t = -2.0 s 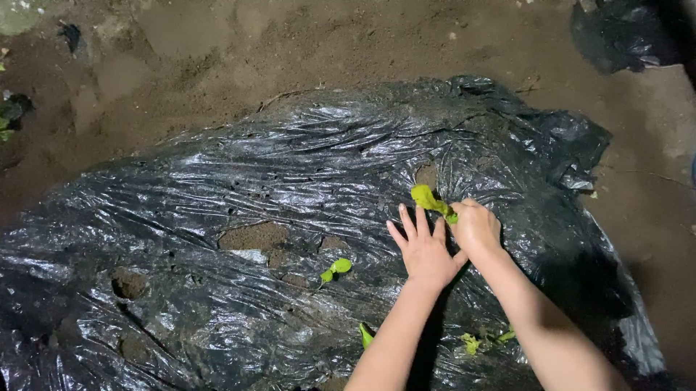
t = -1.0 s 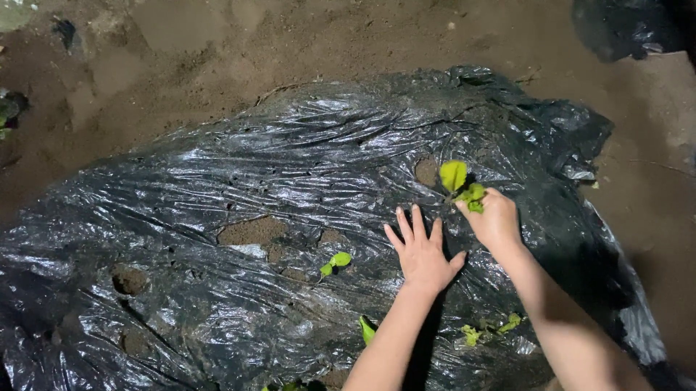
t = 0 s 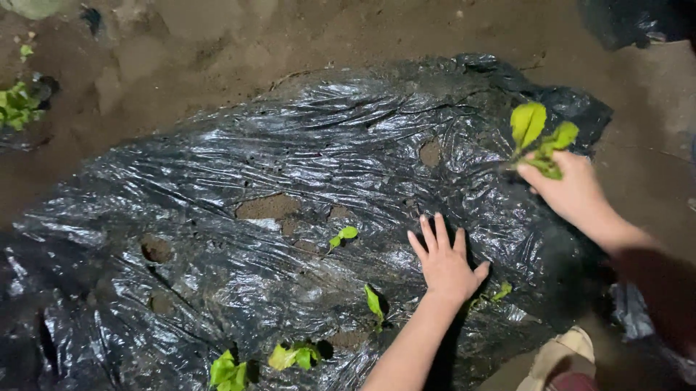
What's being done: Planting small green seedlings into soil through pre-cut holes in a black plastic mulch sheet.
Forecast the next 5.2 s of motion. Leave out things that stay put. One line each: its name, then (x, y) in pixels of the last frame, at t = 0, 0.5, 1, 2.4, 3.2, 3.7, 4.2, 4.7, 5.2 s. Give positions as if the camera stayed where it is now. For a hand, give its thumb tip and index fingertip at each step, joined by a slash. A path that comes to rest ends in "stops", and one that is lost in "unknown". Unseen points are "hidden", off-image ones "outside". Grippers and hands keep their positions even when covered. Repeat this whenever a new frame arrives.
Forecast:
yellow-green seedling with several leaves: (539, 140) (503, 186) (475, 180) (454, 215) (472, 174) (447, 193) (438, 202) (444, 199) (447, 193)
left hand: (491, 264)/(460, 229) (472, 245)/(446, 214) (486, 225)/(455, 197) (479, 235)/(448, 200) (477, 239)/(451, 209) (476, 244)/(451, 214) (474, 248)/(451, 219) (455, 237)/(443, 224) (444, 230)/(424, 185)
right hand: (522, 169)/(524, 166) (488, 208)/(493, 207) (482, 199)/(476, 182) (462, 194)/(460, 194) (464, 199)/(463, 198) (451, 212)/(458, 217) (457, 212)/(454, 214) (452, 219)/(454, 203) (452, 218)/(455, 220)

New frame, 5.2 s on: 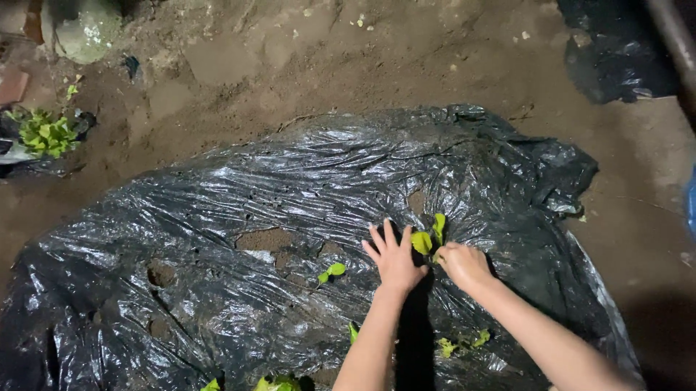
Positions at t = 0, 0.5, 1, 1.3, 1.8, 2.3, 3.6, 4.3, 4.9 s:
left hand: (425, 272)/(407, 227) (437, 272)/(423, 242) (439, 274)/(417, 238) (446, 276)/(425, 239) (394, 342)/(382, 292) outside outside outside outside
right hand: (438, 259)/(441, 261) (441, 265)/(446, 251) (445, 263)/(450, 239) (451, 266)/(452, 239) (460, 283)/(454, 243) (410, 315)/(393, 272) outside/(293, 379) outside outside

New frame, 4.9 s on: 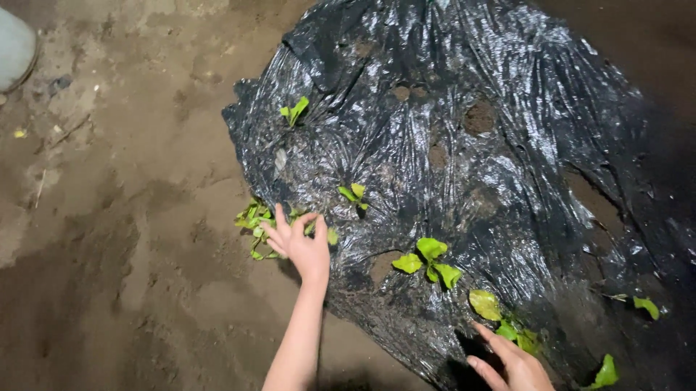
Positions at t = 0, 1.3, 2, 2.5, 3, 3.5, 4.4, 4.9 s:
small two-leaf green seedling: (644, 306) (644, 306) (644, 306) (635, 302) (641, 298) outside outside outside
small wilted green seedling: (324, 232) (573, 319) (436, 243) (328, 233) (342, 213) (360, 216) stops
left hand: (319, 220)/(321, 221) (572, 313)/(563, 318) (427, 255)/(429, 252) (338, 240)/(337, 237) (345, 229)/(344, 225) (459, 229)/(476, 220) (623, 338)/(628, 312) (627, 348)/(627, 313)
right hand: (469, 357)/(473, 318) (564, 331)/(579, 310) (597, 304)/(598, 295) (592, 299)/(595, 284) (616, 303)/(613, 295) outside outside outside

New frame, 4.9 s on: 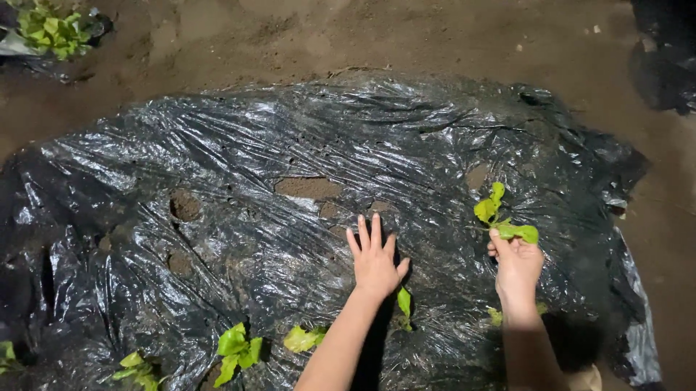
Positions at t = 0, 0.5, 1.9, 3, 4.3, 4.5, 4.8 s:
small two-leaf green seedling: (517, 232) (503, 229) (398, 233) (406, 240) stops
left hand: (408, 262)/(393, 236) (410, 261)/(393, 234) (403, 262)/(389, 243) (398, 254)/(390, 231) outside outside/(172, 387) (175, 388)/(173, 382)
right hand: (493, 228)/(501, 229) (480, 232)/(485, 230) (400, 239)/(404, 237) (412, 250)/(411, 231) (360, 318)/(365, 293) (362, 349)/(361, 323) (346, 363)/(344, 342)

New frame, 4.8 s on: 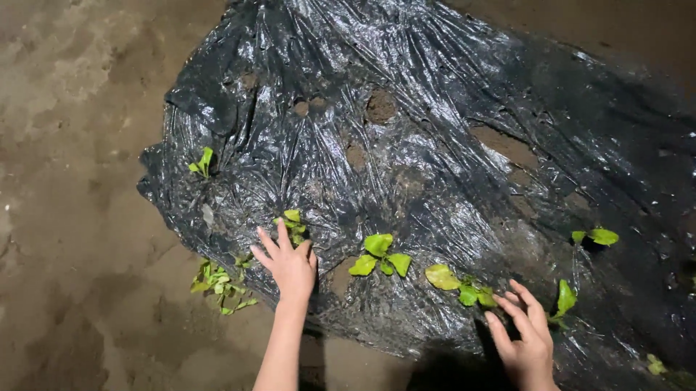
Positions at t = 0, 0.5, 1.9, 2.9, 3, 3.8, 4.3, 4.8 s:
small wilted green seedling: (296, 231) (298, 235) (579, 297) (551, 231) (538, 216) (529, 207) (542, 210) (551, 208)
left hand: (309, 252)/(309, 246) (308, 258)/(309, 240) (501, 239)/(491, 228) (499, 233)/(491, 213) (497, 234)/(488, 215) (491, 222)/(487, 201) (498, 222)/(501, 201) (496, 223)/(500, 201)
right hand: (491, 315)/(498, 297) (494, 319)/(497, 303) (567, 300)/(560, 291) (540, 230)/(531, 234) (533, 218)/(524, 223) (524, 209)/(520, 211) (532, 212)/(529, 211) (544, 209)/(548, 204)

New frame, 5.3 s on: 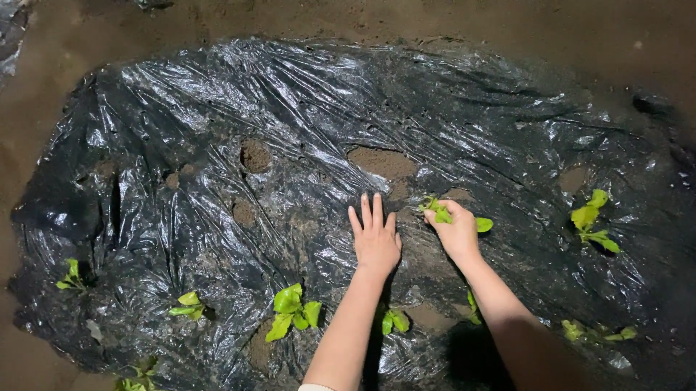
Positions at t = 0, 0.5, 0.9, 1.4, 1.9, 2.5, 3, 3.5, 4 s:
small wilted green seedling: (436, 210) (416, 213) (403, 216) (398, 215) stops
left hand: (398, 235)/(392, 215) (399, 235)/(391, 220) (400, 237)/(392, 221) (398, 239)/(392, 221) (403, 244)/(395, 232) (402, 240)/(393, 225) (400, 241)/(390, 227) (401, 239)/(391, 220) (404, 246)/(394, 226)
right hand: (427, 213)/(433, 206) (412, 217)/(415, 209) (410, 224)/(406, 214) (408, 222)/(405, 217) (406, 226)/(408, 224) (410, 223)/(404, 204) (409, 223)/(403, 213) (408, 227)/(405, 208) (428, 260)/(433, 229)

